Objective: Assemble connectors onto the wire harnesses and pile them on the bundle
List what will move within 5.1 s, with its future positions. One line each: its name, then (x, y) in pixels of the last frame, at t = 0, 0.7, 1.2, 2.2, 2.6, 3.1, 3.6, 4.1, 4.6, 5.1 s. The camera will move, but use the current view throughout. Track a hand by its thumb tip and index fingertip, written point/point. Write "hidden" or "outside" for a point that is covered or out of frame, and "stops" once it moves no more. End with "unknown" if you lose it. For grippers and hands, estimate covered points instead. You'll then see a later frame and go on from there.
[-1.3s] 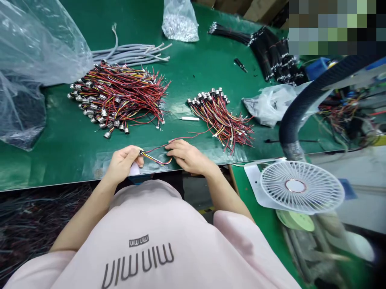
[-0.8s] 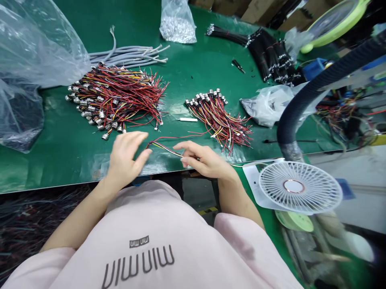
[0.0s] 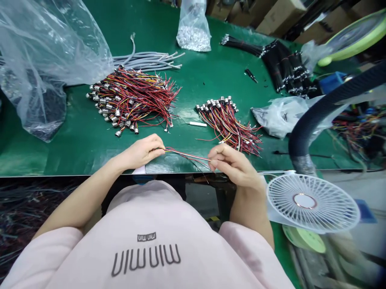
multicolored wire harness with metal connector: (186, 155) (170, 162) (168, 175) (164, 167) (165, 168) (169, 165) (166, 167) (165, 166) (166, 168) (174, 174)
left hand: (165, 152)/(165, 155) (160, 156)/(160, 150) (160, 152)/(159, 150) (155, 151)/(157, 146) (156, 153)/(158, 147) (155, 153)/(157, 147) (154, 151)/(156, 146) (155, 152)/(157, 146) stops
right hand: (212, 161)/(211, 160) (166, 157)/(166, 159) (160, 154)/(160, 160) (164, 154)/(163, 157) (165, 159)/(163, 160) (170, 157)/(163, 161) (165, 158)/(162, 160) (163, 155)/(162, 158) (163, 154)/(161, 157) (162, 156)/(158, 156)

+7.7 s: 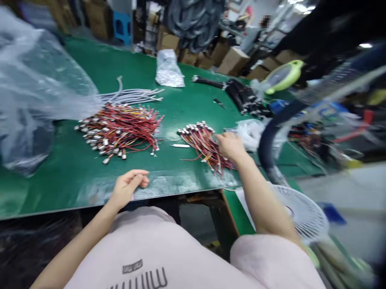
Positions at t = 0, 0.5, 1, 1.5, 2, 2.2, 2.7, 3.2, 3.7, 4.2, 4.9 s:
multicolored wire harness with metal connector: hidden hidden (132, 160) (108, 185) (123, 176) (128, 175) (129, 172) (132, 164) (128, 167) stops
multicolored wire harness with metal connector: hidden hidden hidden hidden (159, 145) (157, 145) (150, 140) (162, 116) (146, 140) (130, 118) hidden
large bundle of multicolored wire harnesses: (121, 128) (121, 128) (121, 128) (121, 128) (121, 128) (121, 128) (121, 128) (121, 128) (121, 128) (125, 125) (128, 134)
left hand: (143, 175)/(147, 175) (141, 186)/(143, 185) (113, 172)/(124, 169) (69, 212)/(69, 210) (93, 187)/(91, 186) (103, 183)/(102, 184) (106, 179)/(106, 180) (111, 165)/(110, 160) (122, 147)/(125, 145) (124, 145)/(124, 128) (122, 132)/(120, 122)
right hand: (218, 142)/(213, 138) (123, 142)/(119, 141) (121, 175)/(126, 178) (134, 163)/(131, 166) (172, 157)/(166, 157) (165, 151)/(159, 152) (146, 146)/(144, 148) (165, 124)/(169, 126) (166, 135)/(163, 139) (153, 125)/(141, 118) (143, 127)/(139, 124)

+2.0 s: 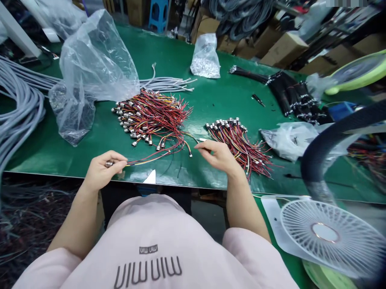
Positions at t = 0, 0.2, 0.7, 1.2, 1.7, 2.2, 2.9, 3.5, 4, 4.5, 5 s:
multicolored wire harness with metal connector: (151, 159) (154, 159) (154, 156) (159, 150) (155, 151) (155, 151) (155, 151) (155, 151) hidden hidden hidden
multicolored wire harness with metal connector: (188, 135) (185, 134) (178, 129) (201, 103) (180, 126) (164, 103) hidden hidden hidden hidden hidden
large bundle of multicolored wire harnesses: (151, 116) (151, 116) (151, 116) (151, 116) (151, 116) (156, 111) (156, 121) (156, 123) (158, 122) (157, 125) (156, 122)
left hand: (126, 163)/(124, 162) (133, 161)/(132, 162) (135, 159)/(134, 160) (141, 147)/(140, 142) (157, 130)/(157, 129) (155, 130)/(157, 113) (152, 118)/(152, 108) (162, 99)/(159, 108) (154, 104)/(149, 106) (147, 112)/(145, 116) (146, 115)/(144, 115)
right hand: (200, 148)/(193, 148) (193, 142)/(186, 142) (173, 135)/(170, 136) (203, 113)/(205, 115) (203, 123)/(197, 128) (184, 113)/(173, 106) (173, 115)/(169, 111) (177, 121)/(166, 112) (177, 121)/(168, 115) (157, 109)/(161, 112) (175, 104)/(177, 107)

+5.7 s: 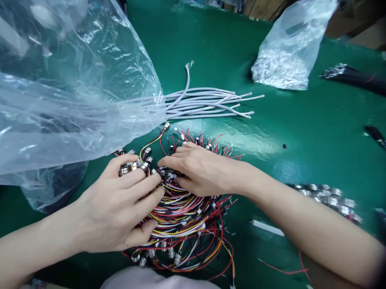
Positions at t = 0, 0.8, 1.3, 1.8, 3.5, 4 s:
large bundle of multicolored wire harnesses: (174, 199) (172, 203) (173, 207) (173, 205) (165, 205) (166, 204)
left hand: (158, 212)/(167, 192) (165, 197)/(167, 185) (141, 204)/(149, 188) unknown
right hand: (175, 174)/(163, 169) (189, 192)/(185, 192) (211, 180)/(210, 185) (209, 180)/(195, 178) (190, 177)/(189, 183) (206, 183)/(203, 183)

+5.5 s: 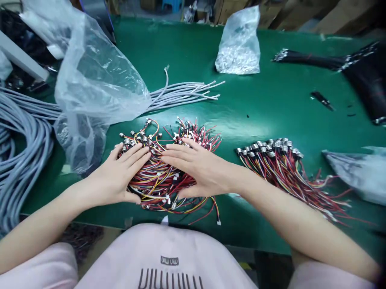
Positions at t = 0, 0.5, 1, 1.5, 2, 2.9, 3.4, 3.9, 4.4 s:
large bundle of multicolored wire harnesses: (164, 165) (159, 174) (162, 182) (165, 170) (164, 152) (166, 165) (162, 159) stops
left hand: (144, 200)/(154, 155) (139, 201)/(138, 165) (142, 194)/(144, 156) (158, 186)/(161, 159) (157, 179)/(158, 167) (136, 204)/(138, 199) (136, 200)/(139, 194) (131, 186)/(131, 183) (128, 219)/(131, 217)
right hand: (177, 194)/(162, 160) (165, 176)/(154, 165) (167, 174)/(158, 170) (177, 171)/(162, 160) (172, 176)/(161, 167) (183, 162)/(170, 161) (151, 142)/(148, 137) (179, 255)/(173, 241) (141, 276)/(135, 242)

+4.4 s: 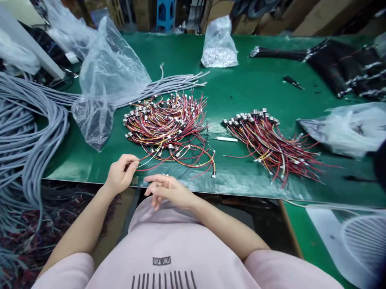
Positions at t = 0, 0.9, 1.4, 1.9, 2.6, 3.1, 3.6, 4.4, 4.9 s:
multicolored wire harness with metal connector: (154, 163) (196, 173) (208, 169) (211, 175) (214, 194) (201, 193) (202, 189) (201, 188) (201, 183)
left hand: (137, 164)/(140, 164) (173, 183)/(174, 185) (213, 172)/(209, 181) (209, 177)/(203, 185) (199, 196)/(193, 201) (187, 192)/(192, 186) (189, 185)/(192, 180) (189, 175)/(189, 185) (191, 179)/(189, 189)
right hand: (151, 190)/(144, 181) (218, 159)/(206, 162) (216, 164)/(204, 172) (220, 166)/(222, 173) (239, 199)/(242, 183) (203, 196)/(197, 195) (202, 192)/(199, 193) (210, 188)/(200, 189) (203, 186)/(200, 188)

